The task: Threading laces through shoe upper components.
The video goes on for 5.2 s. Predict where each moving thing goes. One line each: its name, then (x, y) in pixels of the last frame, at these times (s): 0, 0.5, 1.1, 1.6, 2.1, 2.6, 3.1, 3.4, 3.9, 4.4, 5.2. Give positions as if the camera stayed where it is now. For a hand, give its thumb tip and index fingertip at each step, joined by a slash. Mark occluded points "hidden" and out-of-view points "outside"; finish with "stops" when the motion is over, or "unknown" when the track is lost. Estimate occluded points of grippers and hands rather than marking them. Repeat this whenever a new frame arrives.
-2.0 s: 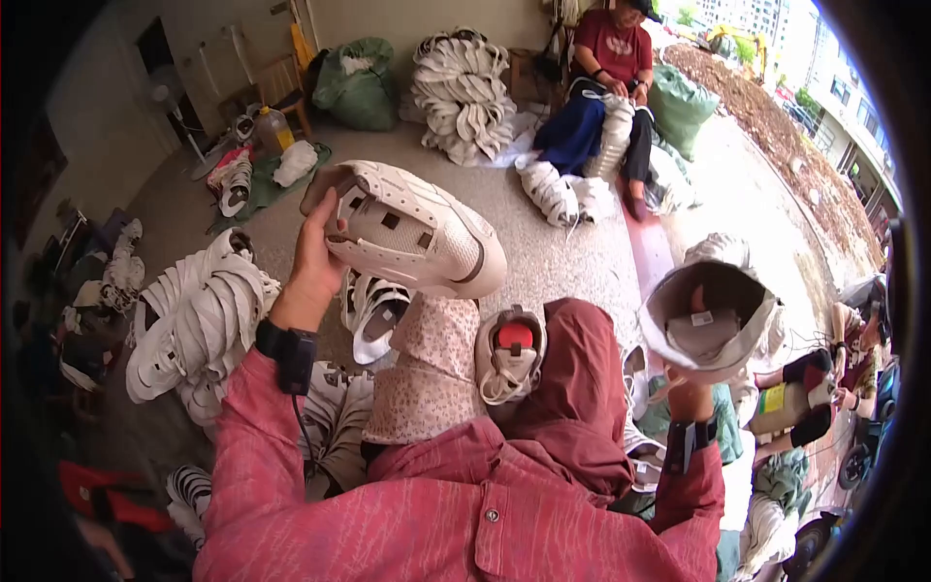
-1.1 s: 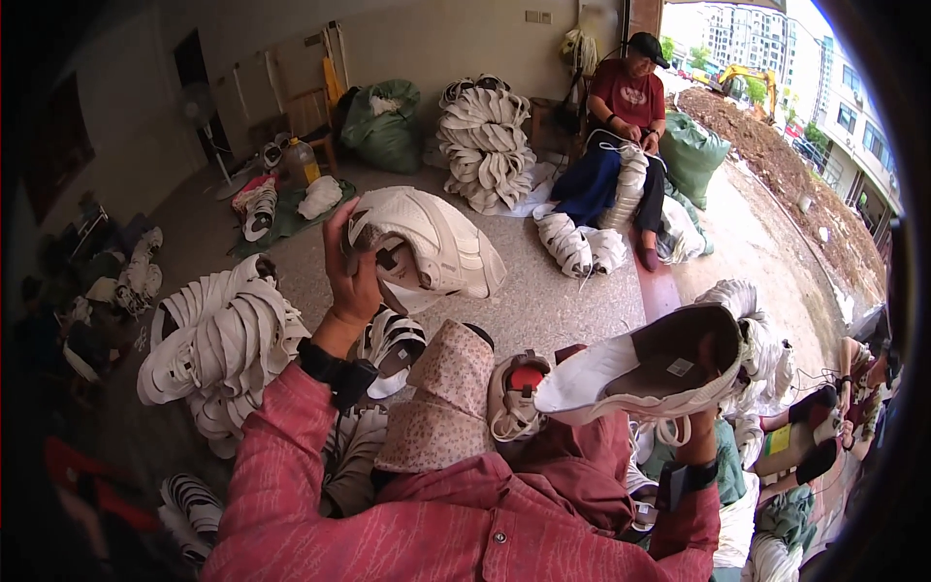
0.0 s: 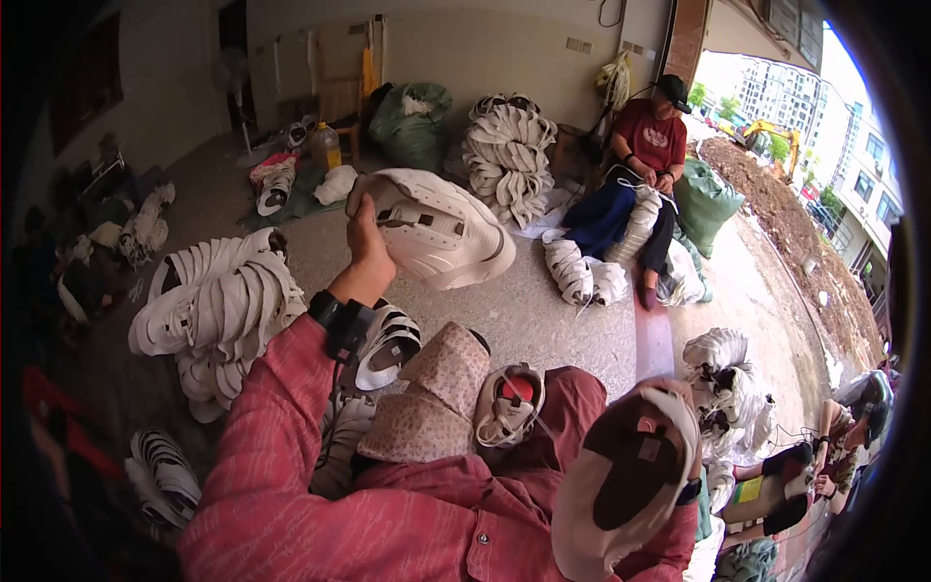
unlaced white shoe upper: (432, 228) (366, 191) (359, 315) (339, 326) (507, 367) (510, 385) (507, 412) (509, 412) (504, 413) (509, 413) (501, 414)
laced white shoe upper: (628, 480) (591, 356) (580, 300) (554, 365) (516, 433) hidden hidden hidden hidden hidden hidden
left hand: (360, 195)/(373, 192) (371, 200)/(413, 190) (399, 215)/(467, 232) (401, 211)/(479, 233) (525, 285)/(530, 299) (545, 322)/(538, 336) (524, 349)/(530, 344) (524, 344)/(529, 343) (530, 370)/(517, 366) (527, 359)/(513, 366) (514, 347)/(515, 339)
right hand: (657, 407)/(652, 382) (651, 373)/(642, 371) (624, 341)/(614, 347) (615, 356)/(614, 363) (517, 359)/(523, 350) (571, 335)/(559, 330) (541, 357)/(534, 341) (546, 352)/(541, 337) (545, 370)/(543, 350) (546, 370)/(541, 353) (516, 365)/(532, 352)

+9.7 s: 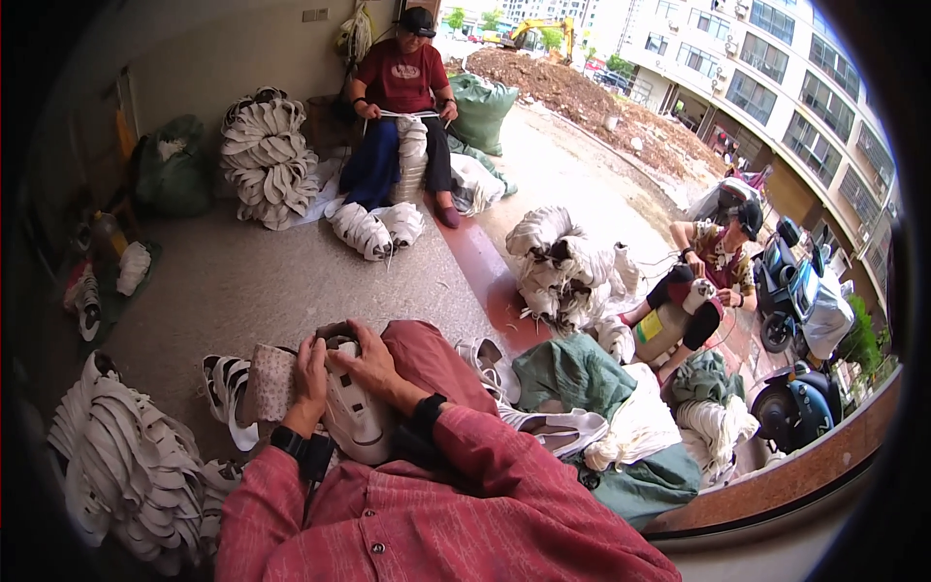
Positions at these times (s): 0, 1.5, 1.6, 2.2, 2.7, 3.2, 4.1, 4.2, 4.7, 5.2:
left hand: (316, 340)/(318, 334) (316, 339)/(318, 331) (316, 339)/(317, 331) (317, 338)/(316, 331) (315, 336)/(315, 329) (316, 335)/(316, 329) (321, 336)/(319, 330) (326, 334)/(324, 328) (335, 337)/(327, 327) (355, 349)/(340, 327)
right hand: (334, 352)/(350, 320) (334, 350)/(349, 319) (334, 350)/(348, 319) (333, 351)/(349, 320) (333, 350)/(350, 319) (334, 350)/(351, 320) (340, 344)/(349, 324) (346, 342)/(357, 321) (361, 324)/(357, 315) (369, 316)/(351, 322)

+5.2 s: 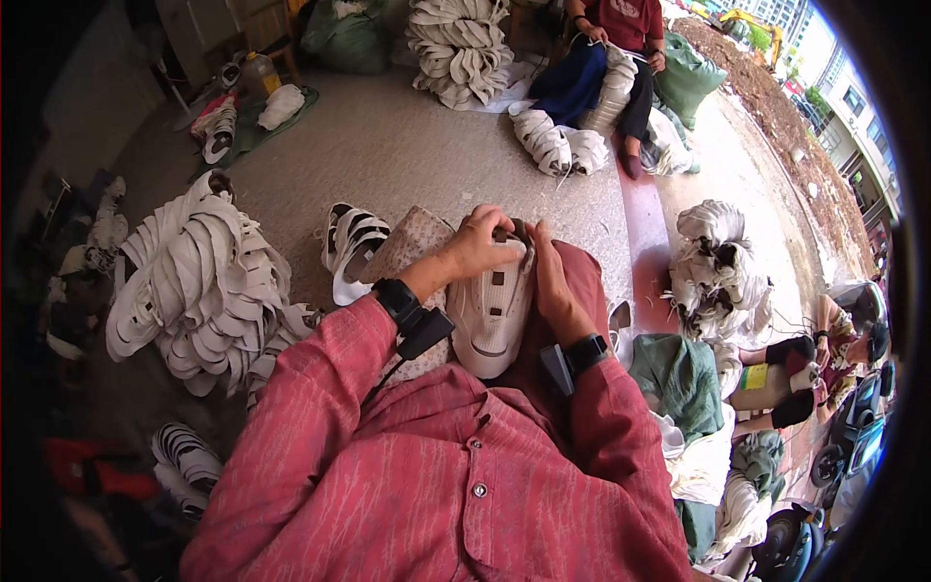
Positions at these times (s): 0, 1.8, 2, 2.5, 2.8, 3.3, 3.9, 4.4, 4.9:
left hand: (515, 255)/(508, 226) (506, 267)/(496, 218) (493, 253)/(497, 216) (487, 233)/(483, 212) (487, 232)/(488, 216) (499, 239)/(496, 223) (493, 237)/(491, 231) (494, 236)/(493, 227) (473, 229)/(478, 222)
right hand: (545, 229)/(519, 226) (525, 236)/(514, 230) (502, 228)/(503, 221) (508, 232)/(507, 229) (506, 241)/(512, 225) (514, 240)/(527, 224) (519, 241)/(523, 224) (518, 241)/(525, 225) (512, 327)/(530, 282)

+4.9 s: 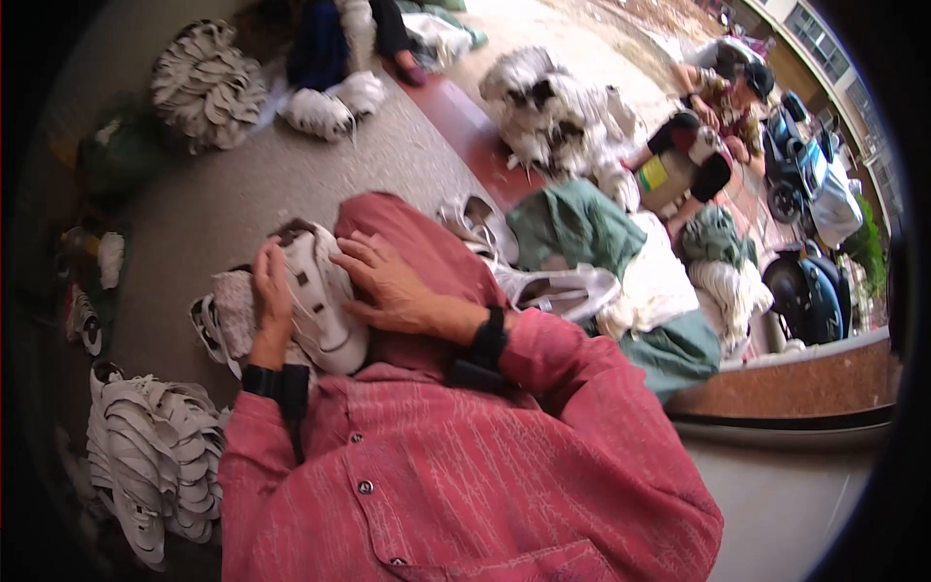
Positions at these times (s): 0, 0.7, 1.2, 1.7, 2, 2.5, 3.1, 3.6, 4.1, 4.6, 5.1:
white shoelace: hidden hidden hidden (647, 327) (614, 311) (594, 328) (216, 356) (307, 395) (333, 325) (385, 344) (439, 371)
left hand: (272, 249)/(276, 238) (271, 243)/(277, 234) (273, 243)/(278, 234) (271, 244)/(278, 234) (271, 244)/(277, 234) (271, 243)/(276, 233) (309, 410)/(340, 365) (190, 289)/(226, 229) (133, 335)/(137, 317) (131, 369)/(126, 347) (146, 348)/(150, 326)
right hand: (352, 306)/(338, 258) (623, 322)/(620, 310) (636, 333)/(635, 327) (644, 317)/(647, 312) (618, 312)/(620, 305) (506, 380)/(497, 378) (160, 238)/(149, 221) (227, 296)/(218, 268) (501, 305)/(494, 299) (661, 287)/(649, 306) (753, 263)/(725, 246)

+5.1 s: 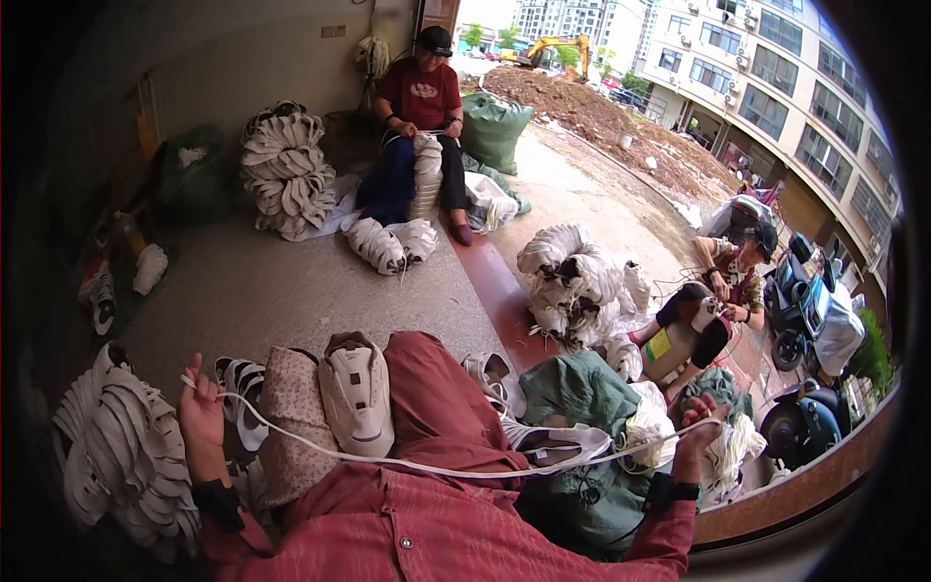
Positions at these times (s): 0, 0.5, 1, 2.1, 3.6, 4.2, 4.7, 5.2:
white shoelace: (451, 473) (434, 466) (444, 468) (426, 471) (400, 473) (448, 481) (453, 390) (443, 485)
left hand: (189, 368)/(200, 354) (171, 402)/(174, 389) (180, 426)/(184, 422) (159, 421)/(163, 419) (353, 337)/(357, 336) (340, 338)/(349, 339) (336, 334)/(346, 336) (327, 334)/(339, 335)
right hand: (734, 407)/(710, 398) (687, 405)/(688, 399) (692, 435)/(691, 428) (722, 416)/(722, 410) (372, 337)/(369, 338) (359, 338)/(361, 341) (359, 336)/(360, 338) (366, 343)/(364, 341)

